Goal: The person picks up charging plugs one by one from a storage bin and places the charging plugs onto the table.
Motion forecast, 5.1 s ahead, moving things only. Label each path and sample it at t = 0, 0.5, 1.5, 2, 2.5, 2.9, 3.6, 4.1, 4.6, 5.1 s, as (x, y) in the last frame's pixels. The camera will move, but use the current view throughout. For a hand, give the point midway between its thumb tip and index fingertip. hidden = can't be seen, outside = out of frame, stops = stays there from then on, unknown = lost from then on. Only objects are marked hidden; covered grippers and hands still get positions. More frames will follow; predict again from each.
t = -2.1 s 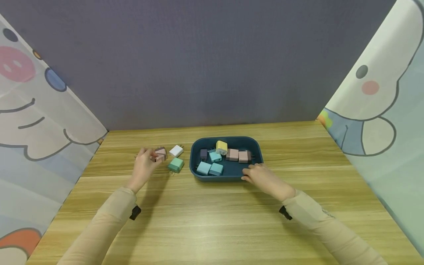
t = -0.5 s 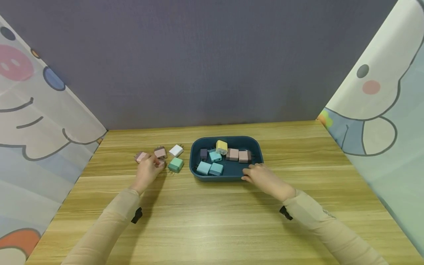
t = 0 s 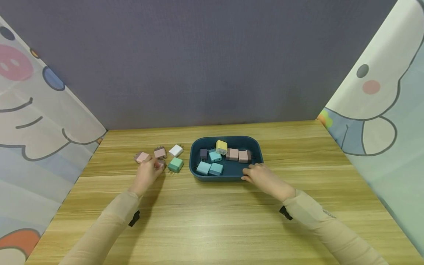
left hand: (156, 170) (155, 172) (168, 160) (176, 156) (184, 151) (194, 146) (208, 141) (214, 141) (219, 142) (225, 143)

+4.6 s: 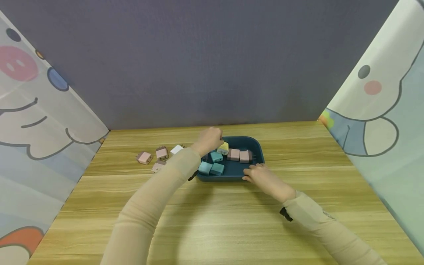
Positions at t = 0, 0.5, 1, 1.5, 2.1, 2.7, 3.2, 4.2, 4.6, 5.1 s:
left hand: (220, 142) (226, 143) (230, 145) (231, 146) (229, 147) (228, 153) (225, 153) stops

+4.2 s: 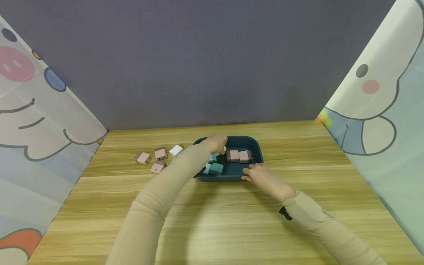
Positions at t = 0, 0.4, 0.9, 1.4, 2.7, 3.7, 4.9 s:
yellow charging plug: (225, 149) (224, 148) (222, 149) (219, 150) (198, 145) (179, 146) (155, 156)
left hand: (225, 150) (225, 150) (223, 152) (220, 154) (199, 148) (178, 149) (152, 159)

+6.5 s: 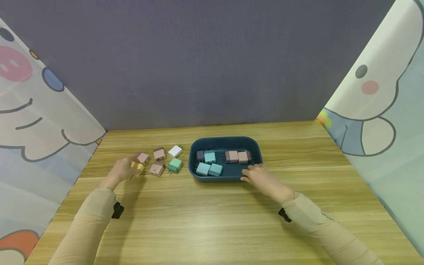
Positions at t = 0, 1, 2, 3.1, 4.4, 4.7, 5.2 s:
left hand: (134, 169) (135, 171) (135, 173) (141, 164) (173, 152) (181, 150) (191, 148)

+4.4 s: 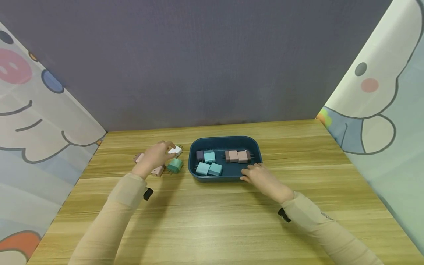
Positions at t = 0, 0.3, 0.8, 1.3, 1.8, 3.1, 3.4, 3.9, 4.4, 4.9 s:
left hand: (173, 152) (180, 150) (191, 148) (201, 149) (210, 147) (235, 154) (238, 153) (236, 156) stops

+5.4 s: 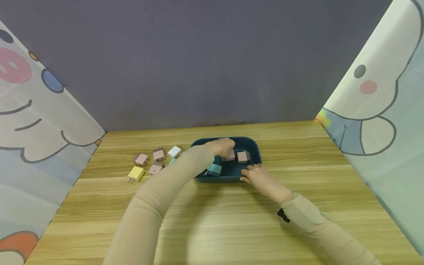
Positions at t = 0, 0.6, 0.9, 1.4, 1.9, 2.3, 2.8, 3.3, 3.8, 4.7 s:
pink charging plug: (230, 156) (228, 154) (226, 153) (217, 151) (208, 151) (200, 152) (192, 153) (184, 156) (178, 159) (174, 168)
left hand: (233, 155) (231, 153) (229, 152) (220, 151) (209, 151) (202, 151) (192, 154) (184, 156) (179, 159) (172, 172)

